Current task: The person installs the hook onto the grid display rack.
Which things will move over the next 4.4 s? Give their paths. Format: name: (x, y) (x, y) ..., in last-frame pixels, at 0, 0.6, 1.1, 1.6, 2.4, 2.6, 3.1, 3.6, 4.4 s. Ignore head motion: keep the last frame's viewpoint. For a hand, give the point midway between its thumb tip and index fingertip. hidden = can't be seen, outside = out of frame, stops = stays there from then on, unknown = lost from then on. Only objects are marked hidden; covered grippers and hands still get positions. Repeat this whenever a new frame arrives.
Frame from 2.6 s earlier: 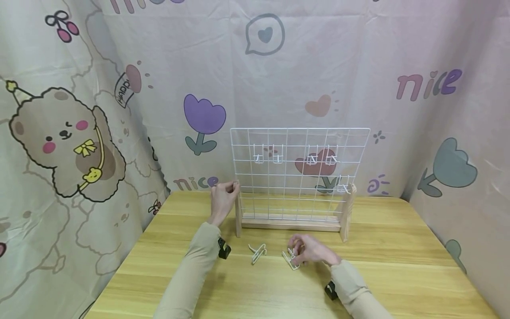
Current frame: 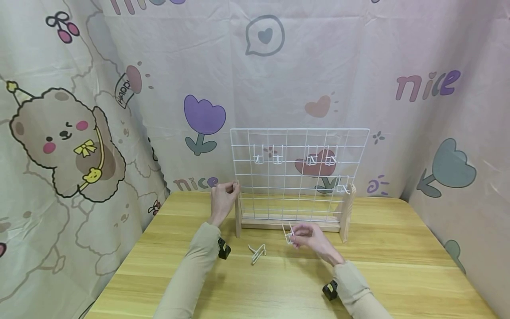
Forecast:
white wire hook: (289, 236) (290, 221) (291, 208) (292, 196) (294, 184) stops
right hand: (286, 240) (287, 224) (288, 211) (290, 199) (291, 187) (291, 186) (291, 185) (290, 189) (291, 193)

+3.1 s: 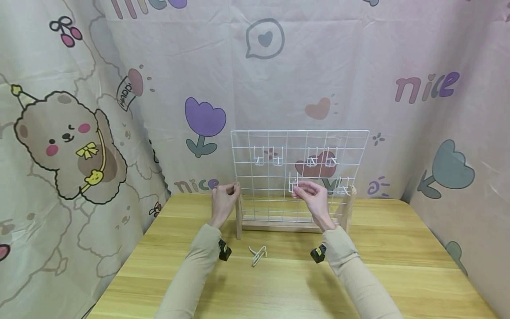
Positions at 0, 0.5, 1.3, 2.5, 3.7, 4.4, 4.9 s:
white wire hook: (258, 255) (258, 255) (258, 255) (256, 256) (288, 255) (297, 255) (296, 255)
right hand: (291, 186) (291, 191) (291, 195) (249, 252) (285, 259) (297, 260) (298, 261)

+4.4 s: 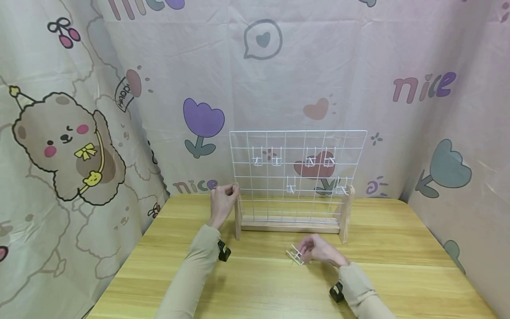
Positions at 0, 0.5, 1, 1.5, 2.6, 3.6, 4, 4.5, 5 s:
white wire hook: (296, 255) (295, 255) (296, 256) (298, 245) (304, 222) (307, 208) stops
right hand: (296, 260) (297, 261) (296, 259) (297, 249) (303, 226) (305, 212) stops

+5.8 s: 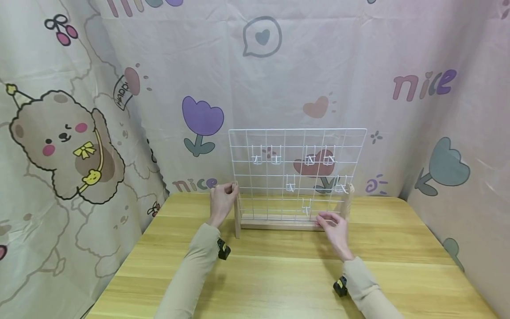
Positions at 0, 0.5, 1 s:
right hand: (315, 217) (344, 212) (352, 214)

